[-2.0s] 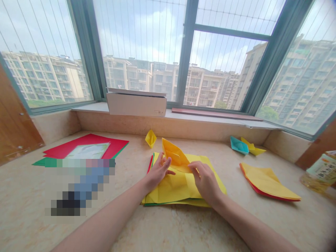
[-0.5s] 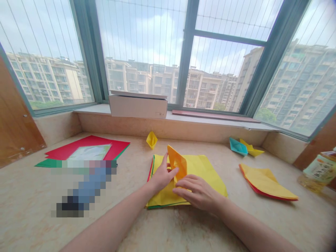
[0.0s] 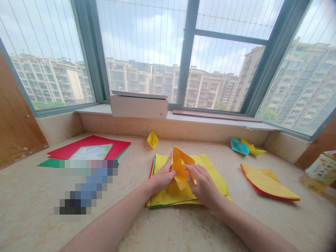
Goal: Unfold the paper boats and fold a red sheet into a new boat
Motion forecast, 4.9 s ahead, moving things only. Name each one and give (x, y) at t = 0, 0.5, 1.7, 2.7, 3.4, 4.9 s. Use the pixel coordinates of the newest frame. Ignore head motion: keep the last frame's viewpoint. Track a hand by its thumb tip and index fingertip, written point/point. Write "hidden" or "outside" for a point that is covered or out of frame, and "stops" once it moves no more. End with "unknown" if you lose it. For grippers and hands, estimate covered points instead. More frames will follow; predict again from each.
orange-yellow paper boat: (182, 167) (188, 170) (189, 156) (194, 151) (190, 173) (181, 181)
right hand: (189, 175)/(182, 167) (196, 168)/(192, 160) (207, 159)/(201, 153) (226, 148)/(223, 142) (211, 161)/(204, 163) (212, 155)/(203, 161)

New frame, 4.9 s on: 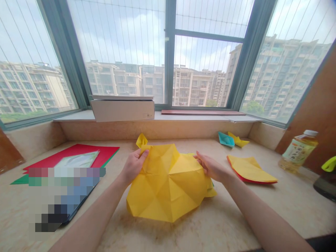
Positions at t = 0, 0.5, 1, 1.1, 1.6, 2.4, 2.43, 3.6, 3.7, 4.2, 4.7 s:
orange-yellow paper boat: (168, 181) (167, 182) (173, 176) (174, 172) (170, 173) (172, 170) (172, 170) (170, 173) (170, 174) (170, 174) (176, 162)
stack of creased colored paper sheets: (209, 190) (209, 190) (209, 190) (209, 190) (209, 190) (209, 190) (209, 190) (209, 190) (209, 190) (170, 179) (176, 161)
left hand: (152, 152)/(154, 151) (157, 153)/(157, 153) (151, 150)/(151, 150) (152, 151)/(152, 151) (147, 153)/(146, 153) (168, 175)/(170, 166) (167, 176)/(170, 167) (153, 172)/(147, 162) (152, 172)/(146, 162) (147, 169)/(145, 163) (141, 168)/(142, 162)
right hand: (197, 152)/(190, 158) (192, 154)/(188, 159) (204, 146)/(203, 146) (203, 146)/(203, 146) (196, 161)/(194, 151) (179, 168)/(178, 158) (176, 170)/(176, 158) (178, 175)/(181, 165) (179, 178)/(181, 166) (179, 179)/(181, 167) (203, 155)/(218, 142)

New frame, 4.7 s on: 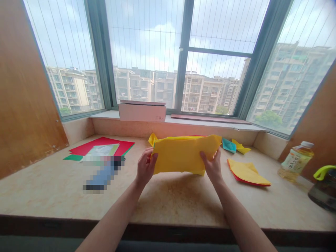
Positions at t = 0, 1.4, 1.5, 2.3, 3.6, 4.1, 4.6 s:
orange-yellow paper boat: (181, 154) (188, 158) (187, 157) (181, 168) (177, 165) stops
yellow paper boat: (152, 139) (152, 139) (152, 139) (152, 139) (153, 140) (170, 133) (176, 148)
stack of creased colored paper sheets: (181, 154) (187, 158) (185, 157) (181, 171) (178, 167) stops
left hand: (156, 154)/(156, 151) (162, 153)/(159, 162) (162, 152)/(159, 160) (173, 166)/(176, 167) (180, 165)/(181, 161) (180, 165)/(182, 158) unknown
right hand: (203, 152)/(217, 144) (220, 150)/(214, 156) (217, 149)/(211, 154) (200, 161)/(199, 162) (153, 153)/(155, 149) (170, 142)/(171, 144) (180, 162)/(178, 162)

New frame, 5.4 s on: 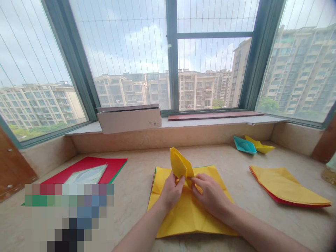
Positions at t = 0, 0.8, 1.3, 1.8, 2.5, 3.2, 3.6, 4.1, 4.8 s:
yellow paper boat: (181, 165) (177, 167) (178, 173) (184, 170) (192, 175) (195, 170) (193, 170) (190, 168) (193, 164)
left hand: (185, 176)/(186, 174) (184, 174)/(185, 170) (179, 173)/(179, 173) (180, 171)/(178, 168) (191, 177)/(190, 174) (176, 166)/(184, 172) (173, 165)/(181, 170) unknown
right hand: (194, 187)/(189, 186) (200, 179)/(196, 181) (191, 193)/(190, 173) (195, 179)/(187, 173) (199, 178)/(194, 174) (201, 169)/(196, 172) (201, 167)/(196, 170) (196, 179)/(189, 171) (206, 169)/(201, 161)

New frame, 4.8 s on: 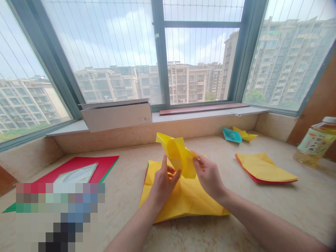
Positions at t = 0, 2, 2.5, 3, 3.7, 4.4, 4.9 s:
yellow paper boat: (178, 155) (179, 170) (187, 165) (189, 179) (199, 207) (188, 183) (185, 185)
right hand: (194, 159)/(190, 152) (187, 165)/(180, 169) (204, 153)/(199, 156) (201, 167)/(194, 167) (217, 167)/(205, 160) (213, 156)/(211, 149) (197, 167)/(189, 160)

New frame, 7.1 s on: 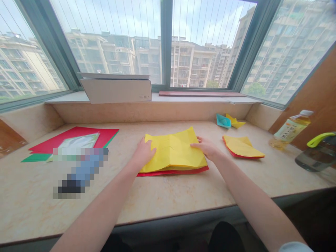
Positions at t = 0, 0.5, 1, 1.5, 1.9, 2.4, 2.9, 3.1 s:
yellow paper boat: (172, 151) (175, 134) (177, 136) (176, 137) (178, 132) (177, 140) (173, 150) (176, 151)
stack of creased colored paper sheets: (172, 158) (175, 135) (179, 133) (177, 135) (181, 127) (178, 139) (173, 153) (176, 154)
left hand: (155, 148)/(151, 143) (156, 134)/(145, 127) (154, 132)/(148, 129) (156, 135)/(157, 134) (153, 133)/(153, 129) (157, 134)/(157, 134) (153, 145)/(148, 141) (157, 147)/(165, 141)
right hand: (190, 147)/(189, 140) (200, 133)/(200, 124) (201, 130)/(202, 124) (198, 133)/(197, 130) (202, 131)/(204, 129) (201, 129)/(200, 130) (192, 142)/(195, 139) (192, 143)/(195, 140)

